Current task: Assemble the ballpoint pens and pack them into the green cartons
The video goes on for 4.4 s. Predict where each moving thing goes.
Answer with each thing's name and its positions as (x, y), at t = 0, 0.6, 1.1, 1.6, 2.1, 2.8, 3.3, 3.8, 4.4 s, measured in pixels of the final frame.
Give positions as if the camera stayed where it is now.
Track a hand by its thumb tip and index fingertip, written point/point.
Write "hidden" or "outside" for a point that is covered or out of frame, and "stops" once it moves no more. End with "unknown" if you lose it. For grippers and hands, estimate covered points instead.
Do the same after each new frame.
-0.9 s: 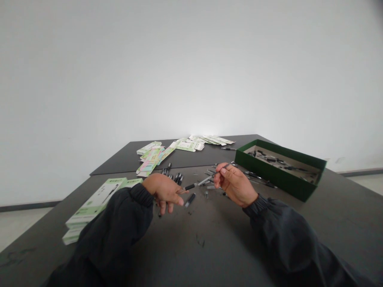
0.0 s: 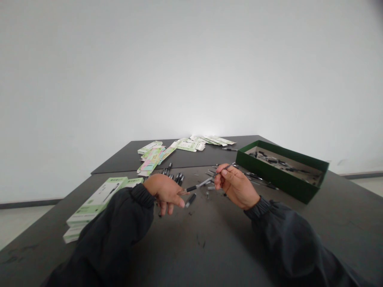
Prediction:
clear pen barrel with black grip: (189, 190) (186, 185) (186, 187) (186, 186) (171, 168) (167, 169) stops
thin pen ink refill: (216, 175) (211, 175) (206, 179) (196, 181) hidden hidden hidden hidden hidden
left hand: (185, 208)/(184, 208) (182, 203)/(185, 190) (182, 205)/(183, 194) (183, 205)/(182, 196) (174, 188)/(174, 173) (168, 185)/(169, 177) (169, 188)/(171, 172) (169, 188)/(169, 173) (168, 189)/(169, 175)
right hand: (223, 171)/(220, 172) (221, 176)/(214, 172) (217, 176)/(215, 176) (208, 189)/(203, 186) (201, 224)/(191, 220) (203, 218)/(196, 217) (224, 170)/(226, 174) (242, 158)/(241, 164) (241, 157)/(240, 167)

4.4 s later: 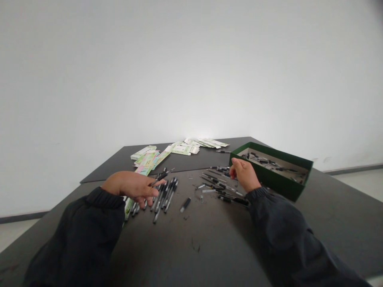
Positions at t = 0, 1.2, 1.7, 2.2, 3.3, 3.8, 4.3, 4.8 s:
clear pen barrel with black grip: (160, 177) (160, 179) (160, 179) (164, 184) (158, 177) (161, 180) stops
left hand: (162, 195)/(163, 180) (160, 197)/(164, 181) (160, 199)/(166, 182) (163, 202)/(167, 187) (160, 195)/(161, 180) (162, 197)/(162, 182) (161, 197)/(162, 183) (160, 197)/(161, 189)

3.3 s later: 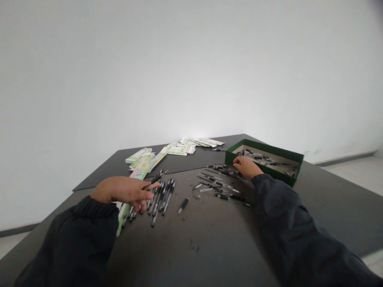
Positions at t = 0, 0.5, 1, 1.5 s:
left hand: (156, 198)/(158, 183) (158, 200)/(158, 185) (157, 200)/(158, 186) (157, 200)/(158, 192)

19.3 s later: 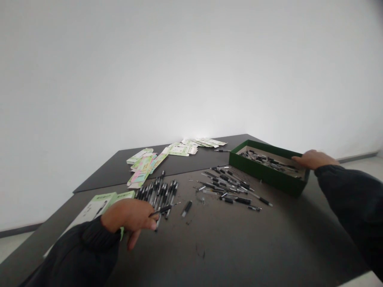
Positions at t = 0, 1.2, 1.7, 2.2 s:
clear pen barrel with black grip: (163, 210) (156, 213) (153, 192) (178, 180)
dark green cardboard box of pen parts: (269, 166) (207, 141) (195, 147) (183, 154)
left hand: (156, 226)/(143, 237) (144, 228)/(142, 232) (148, 203)/(152, 187) (173, 192)/(175, 172)
right hand: (289, 158)/(301, 159) (236, 134)/(236, 137) unknown

